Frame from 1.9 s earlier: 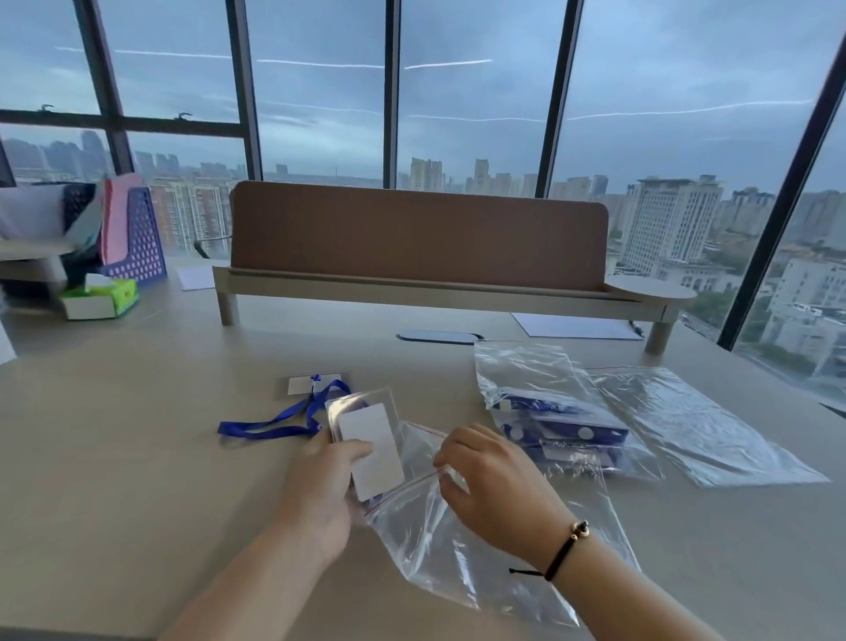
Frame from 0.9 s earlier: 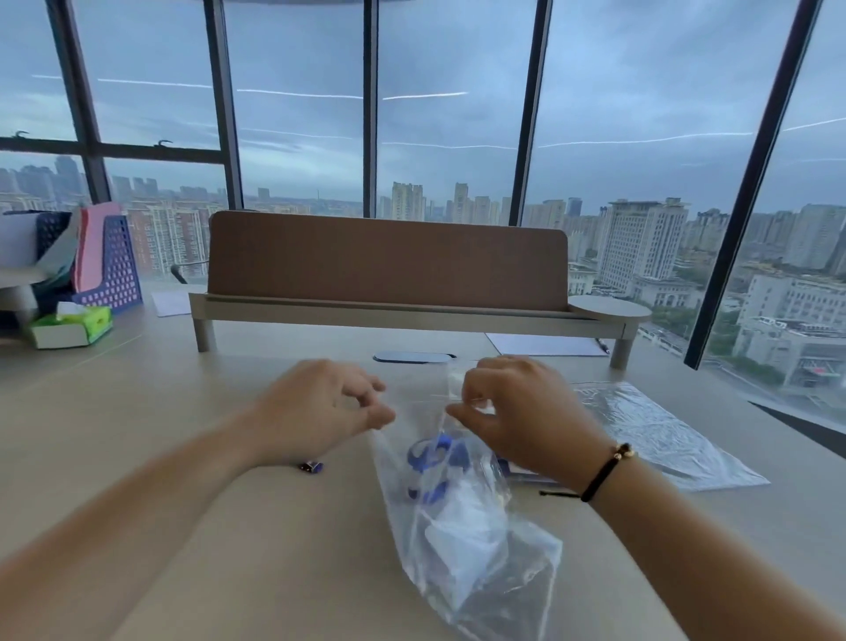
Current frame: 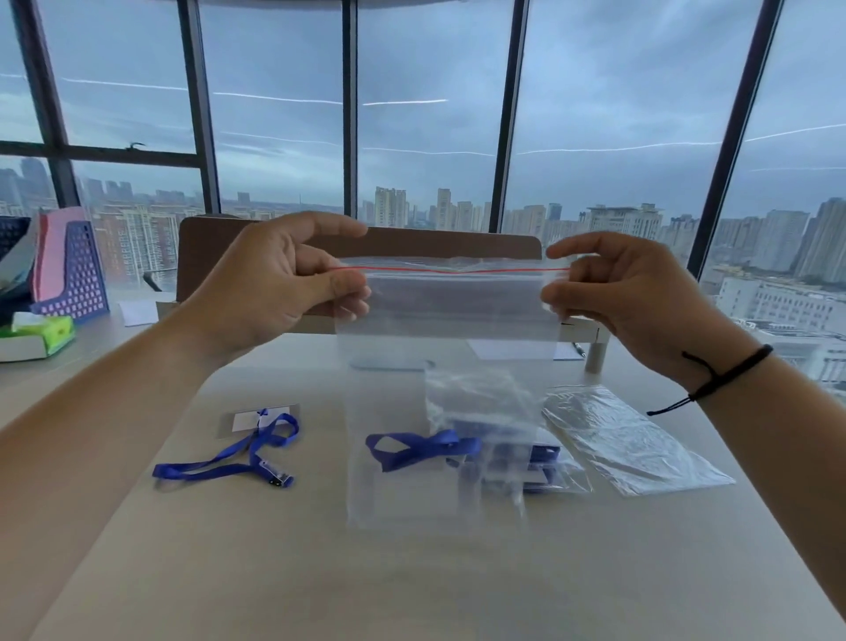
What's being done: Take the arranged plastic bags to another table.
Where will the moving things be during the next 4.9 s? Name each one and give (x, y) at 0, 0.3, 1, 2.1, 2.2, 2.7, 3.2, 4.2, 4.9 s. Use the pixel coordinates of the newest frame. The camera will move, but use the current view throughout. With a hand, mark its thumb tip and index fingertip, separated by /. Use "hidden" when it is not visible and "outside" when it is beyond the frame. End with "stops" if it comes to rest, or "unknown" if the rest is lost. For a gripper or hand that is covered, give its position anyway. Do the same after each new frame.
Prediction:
clear zip bag with red seal: (443, 390) (447, 401) (467, 435) (475, 415) (478, 403) stops
badge holder bundled with blue lanyard: (418, 476) (426, 483) (454, 495) (484, 423) stops
blue lanyard: (245, 456) (245, 456) (245, 456) (245, 456) (245, 456) (245, 456) (233, 451) (193, 431) (327, 380)
clear badge holder with white card: (259, 419) (259, 419) (259, 419) (259, 419) (259, 419) (259, 419) (259, 419) (266, 430) (324, 407)
left hand: (362, 278)/(368, 236) (379, 300)/(376, 279) (423, 382)/(431, 396) (432, 391)/(423, 379) (415, 391)/(408, 384) (256, 425)/(248, 407) (238, 442)/(244, 406) (194, 394)/(215, 372) (346, 304)/(368, 284)
right hand: (551, 299)/(544, 262) (546, 312)/(548, 302) (520, 427)/(519, 432) (504, 377)/(525, 369) (485, 365)/(499, 360) (268, 442)/(283, 414) (271, 439)/(266, 430) (248, 446)/(286, 401) (370, 403)/(344, 406)

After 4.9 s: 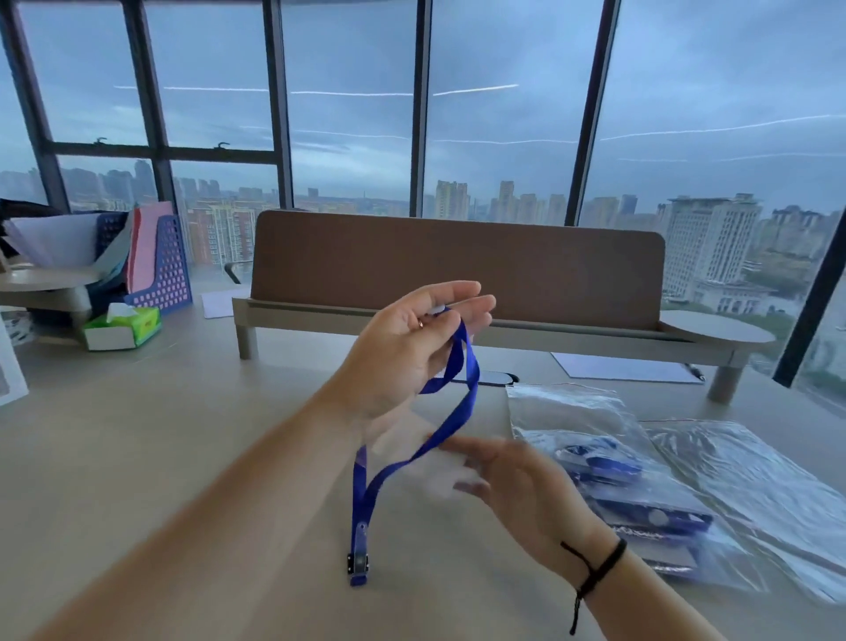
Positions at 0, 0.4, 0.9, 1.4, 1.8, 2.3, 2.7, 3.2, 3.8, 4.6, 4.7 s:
blue lanyard: (430, 430) (520, 462) (566, 471) (550, 491) (540, 490) (467, 476) (490, 517) (481, 505) (594, 474) (627, 399) (621, 400)
clear badge holder with white card: (410, 443) (498, 452) (501, 462) (485, 464) (481, 466) (459, 438) (485, 502) (479, 489) (571, 453) (602, 401) (597, 402)
left hand: (447, 319)/(475, 295) (533, 329)/(552, 315) (445, 396)/(465, 399) (483, 497)/(494, 513) (469, 481)/(478, 496) (450, 453)/(452, 466) (468, 486)/(476, 497) (463, 474)/(476, 472) (583, 450)/(590, 460) (621, 399)/(614, 392) (615, 401)/(609, 394)
right hand: (476, 455)/(435, 445) (490, 469)/(491, 424) (538, 436)/(524, 455) (523, 450)/(518, 453) (515, 466)/(505, 468) (454, 528)/(448, 548) (526, 504)/(493, 482) (500, 491)/(496, 466) (603, 458)/(608, 448) (709, 429)/(680, 408) (705, 432)/(671, 406)

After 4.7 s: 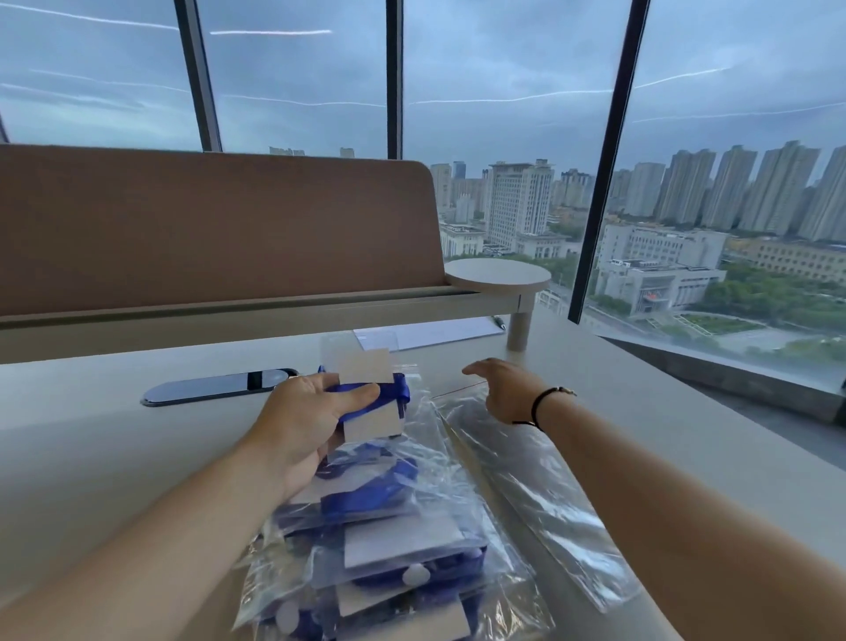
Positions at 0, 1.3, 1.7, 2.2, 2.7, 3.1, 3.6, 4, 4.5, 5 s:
blue lanyard: (374, 395) outside outside outside hidden hidden hidden hidden hidden hidden
clear badge holder with white card: (368, 394) outside outside outside hidden hidden hidden hidden hidden hidden
clear zip bag with red seal: (542, 489) (209, 545) hidden hidden hidden hidden hidden hidden hidden hidden
left hand: (377, 394)/(373, 384) outside outside outside unknown
right hand: (498, 395)/(466, 370) outside outside unknown

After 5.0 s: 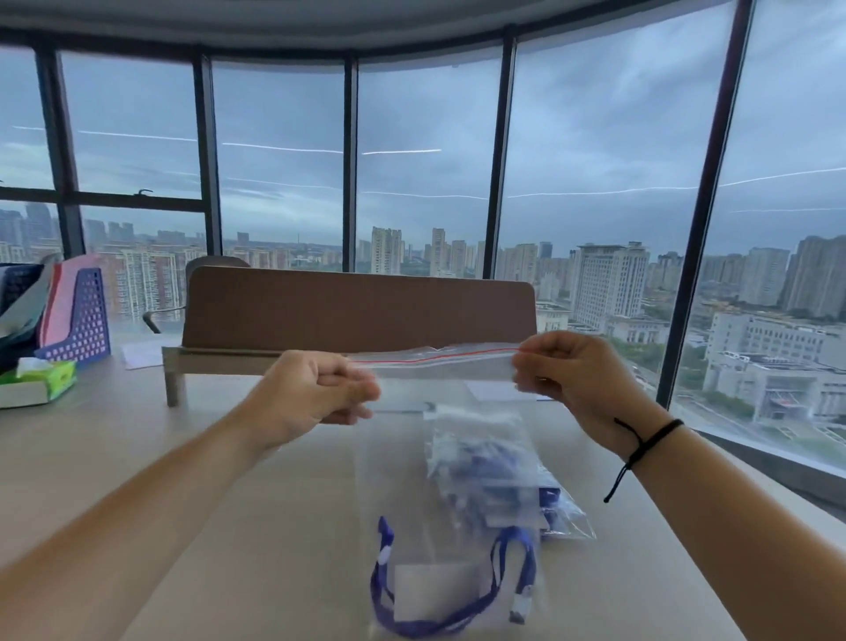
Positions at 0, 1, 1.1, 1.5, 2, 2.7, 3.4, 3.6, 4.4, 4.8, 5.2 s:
stack of filled zip bags: (502, 476) (502, 476) (502, 476) (502, 476) (488, 438) (486, 423) (486, 448) (488, 448) (525, 351) (580, 262) (602, 235)
blue lanyard: (453, 588) (503, 508) (504, 496) (483, 487) (485, 500) (485, 471) (493, 482) (495, 481) hidden hidden hidden
clear badge holder with white card: (436, 592) (501, 508) (499, 496) (477, 489) (480, 501) (483, 472) (494, 484) (496, 484) hidden hidden hidden
clear zip bag with red seal: (447, 496) (497, 448) (498, 443) (483, 462) (481, 468) (477, 445) (481, 459) (485, 459) hidden hidden hidden
left hand: (378, 391)/(372, 383) (446, 402)/(448, 407) (449, 396)/(451, 402) (444, 418)/(442, 428) (450, 415)/(439, 411) (449, 411)/(424, 403) (446, 436)/(433, 439) (448, 436)/(435, 434) (492, 353)/(484, 372) (518, 292)/(528, 308) (550, 266)/(558, 278)
right hand: (516, 362)/(522, 353) (541, 409)/(531, 419) (538, 404)/(528, 413) (513, 424)/(516, 434) (509, 427)/(524, 421) (502, 419)/(518, 403) (499, 432)/(524, 440) (494, 432)/(515, 440) (551, 362)/(547, 374) (603, 306)/(596, 309) (650, 283)/(633, 289)

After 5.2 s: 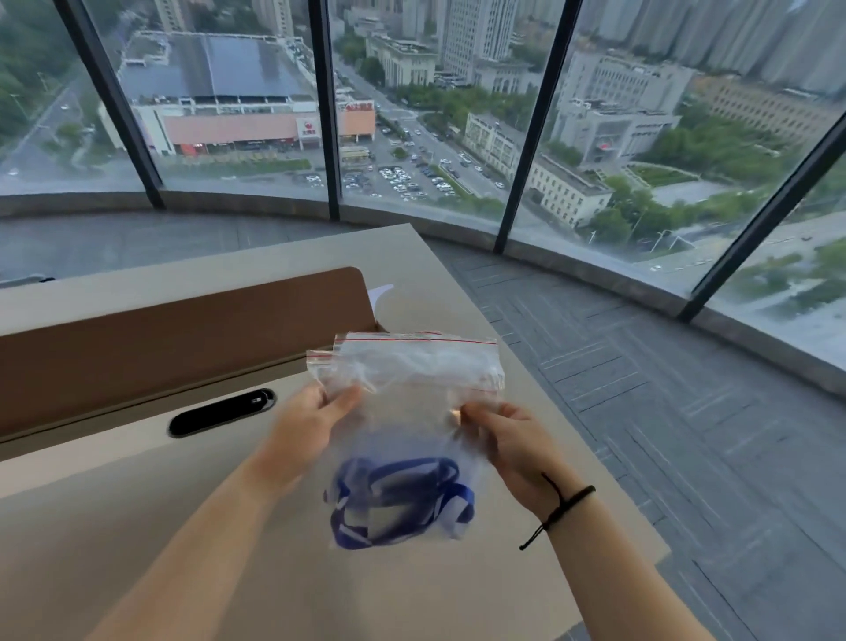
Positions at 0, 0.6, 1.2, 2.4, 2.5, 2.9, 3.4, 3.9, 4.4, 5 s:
stack of filled zip bags: (406, 440) (613, 475) outside outside outside (748, 223) (620, 161) (530, 133) (455, 120) (347, 105)
left hand: (357, 385)/(369, 392) (577, 415)/(591, 422) outside outside (838, 217)/(845, 218) (733, 202)/(737, 200) (611, 144)/(608, 145) (520, 116)/(525, 113) (443, 107)/(447, 109) (348, 92)/(347, 92)
right hand: (467, 408)/(451, 408) (734, 494)/(716, 484) outside outside outside (788, 191)/(785, 193) (648, 141)/(641, 143) (544, 111)/(540, 113) (462, 97)/(461, 99) (355, 84)/(354, 86)

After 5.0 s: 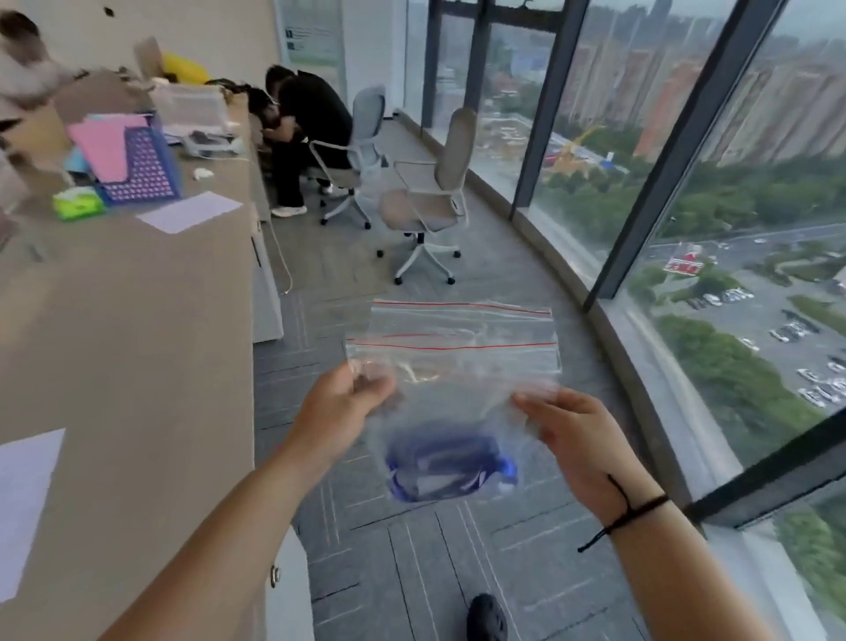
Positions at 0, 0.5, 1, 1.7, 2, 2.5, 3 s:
stack of filled zip bags: (452, 403) (338, 299) (171, 316) (70, 382) (61, 427) (67, 464) (85, 463)
left hand: (388, 380)/(397, 378) (277, 300)/(289, 302) (104, 342)/(119, 336) outside outside outside (6, 514)/(14, 544)
right hand: (515, 401)/(505, 401) (369, 271)/(367, 276) (189, 280)/(193, 289) (48, 356)/(49, 358) (11, 406)/(20, 403) outside/(4, 442) (28, 449)/(33, 443)

